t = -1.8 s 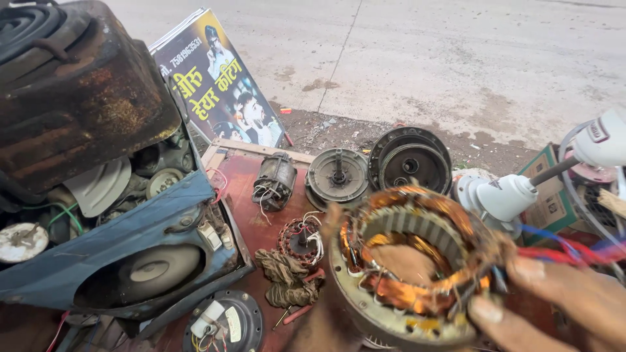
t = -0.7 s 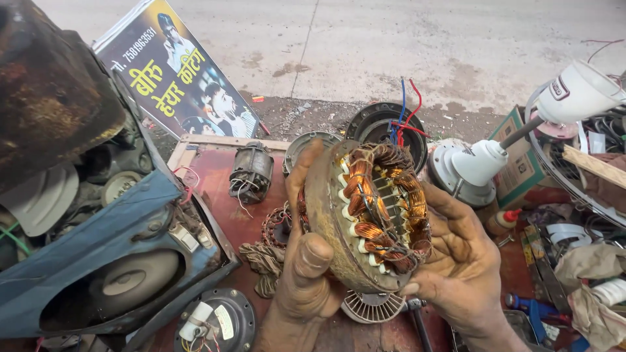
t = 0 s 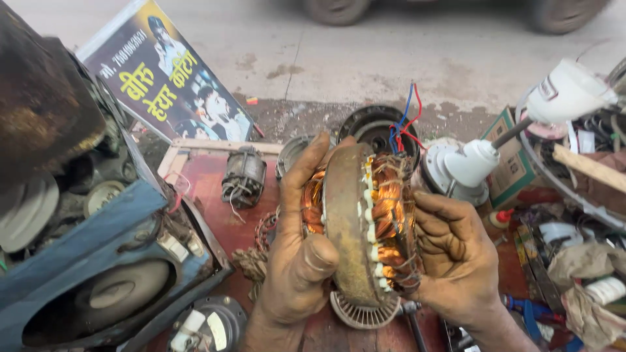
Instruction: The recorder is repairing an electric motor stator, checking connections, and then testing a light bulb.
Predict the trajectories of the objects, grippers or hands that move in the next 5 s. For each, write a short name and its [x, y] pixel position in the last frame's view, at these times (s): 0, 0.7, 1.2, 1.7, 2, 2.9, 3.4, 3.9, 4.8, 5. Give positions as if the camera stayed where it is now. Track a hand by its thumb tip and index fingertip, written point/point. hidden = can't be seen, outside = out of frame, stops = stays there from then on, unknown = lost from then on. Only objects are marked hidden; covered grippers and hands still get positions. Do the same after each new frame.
copper-wound motor stator: [360, 221] [348, 115] [319, 167] [309, 186] [330, 185] [351, 190] [387, 221] [423, 212] [377, 199] [356, 203]
left hand: [307, 255]/[319, 141] [253, 127]/[297, 2] [187, 198]/[261, 54] [187, 208]/[260, 83] [220, 217]/[279, 77] [260, 181]/[312, 100] [356, 201]/[368, 154] [345, 176]/[399, 143] [287, 199]/[332, 118] [252, 206]/[307, 109]
right hand: [394, 276]/[424, 193] [397, 188]/[436, 74] [394, 218]/[408, 162] [374, 240]/[369, 180] [377, 241]/[375, 185] [381, 239]/[393, 188] [408, 258]/[402, 238] [462, 259]/[459, 204] [424, 255]/[423, 195] [436, 230]/[442, 187]

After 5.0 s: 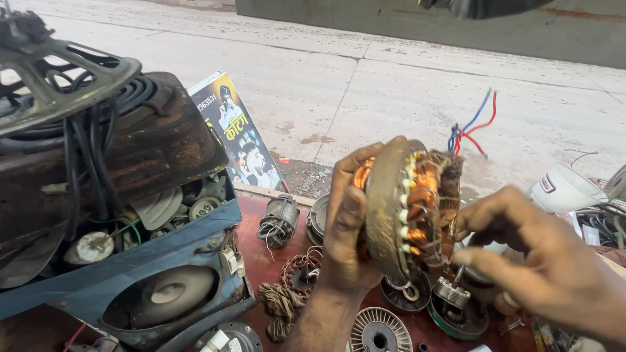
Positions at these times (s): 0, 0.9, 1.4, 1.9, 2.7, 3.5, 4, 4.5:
copper-wound motor stator: [408, 208] [400, 200] [402, 201] [401, 207] [398, 210] [404, 209] [392, 209] [396, 215]
left hand: [349, 195]/[374, 148] [349, 195]/[370, 140] [355, 197]/[374, 142] [358, 201]/[370, 146] [320, 192]/[375, 148] [328, 178]/[388, 149] [332, 177]/[400, 160] [322, 204]/[374, 187]
right hand: [456, 255]/[462, 222] [456, 211]/[448, 187] [450, 205]/[441, 190] [455, 211]/[455, 201] [474, 225]/[461, 212] [483, 231]/[470, 218] [478, 231]/[462, 219] [487, 266]/[477, 235]

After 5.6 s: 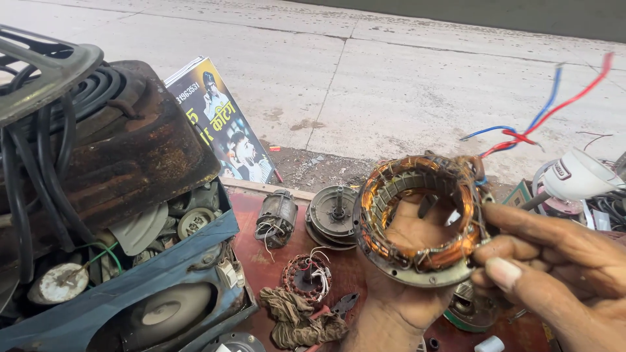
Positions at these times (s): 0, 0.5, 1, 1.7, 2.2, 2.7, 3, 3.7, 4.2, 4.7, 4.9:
copper-wound motor stator: [421, 219] [410, 239] [451, 261] [450, 278] [450, 302] [471, 311] [475, 309] [476, 316] [480, 319] [504, 341] outside
left hand: [379, 201]/[431, 177] [346, 224]/[400, 193] [452, 253]/[402, 206] [381, 260]/[378, 226] [372, 272]/[387, 237] [391, 291]/[410, 265] [390, 274]/[418, 259] [466, 306]/[430, 270] [478, 313]/[442, 272] outside/[450, 306] outside/[464, 325]
right hand: [508, 267]/[500, 217] [495, 283]/[488, 230] [496, 277]/[465, 207] [512, 272]/[444, 240] [525, 283]/[453, 258] [537, 278]/[483, 251] [544, 281]/[499, 255] [512, 310]/[465, 284] [468, 333]/[430, 312] [494, 279]/[449, 259] [524, 276]/[471, 257]

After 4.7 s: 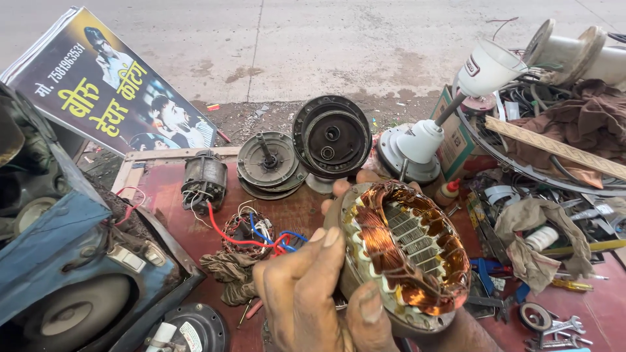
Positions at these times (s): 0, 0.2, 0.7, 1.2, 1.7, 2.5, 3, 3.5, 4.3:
copper-wound motor stator: [401, 256] [411, 264] [422, 231] [404, 252] [388, 280] [400, 279] [410, 272] [406, 269] [402, 277]
left hand: [371, 285]/[331, 235] [376, 305]/[343, 252] [343, 258]/[338, 213] [286, 243]/[323, 208] [263, 222]/[325, 197] [285, 232]/[351, 212] [292, 232]/[342, 221] [294, 226]/[349, 217] [304, 230]/[350, 207]
right hand: [404, 195]/[356, 185] [426, 185]/[371, 177] [478, 158]/[412, 143] [509, 225]/[438, 169] [447, 294]/[415, 179] [452, 230]/[435, 183] [494, 220]/[438, 192] [481, 224]/[429, 205] [462, 242]/[421, 222]

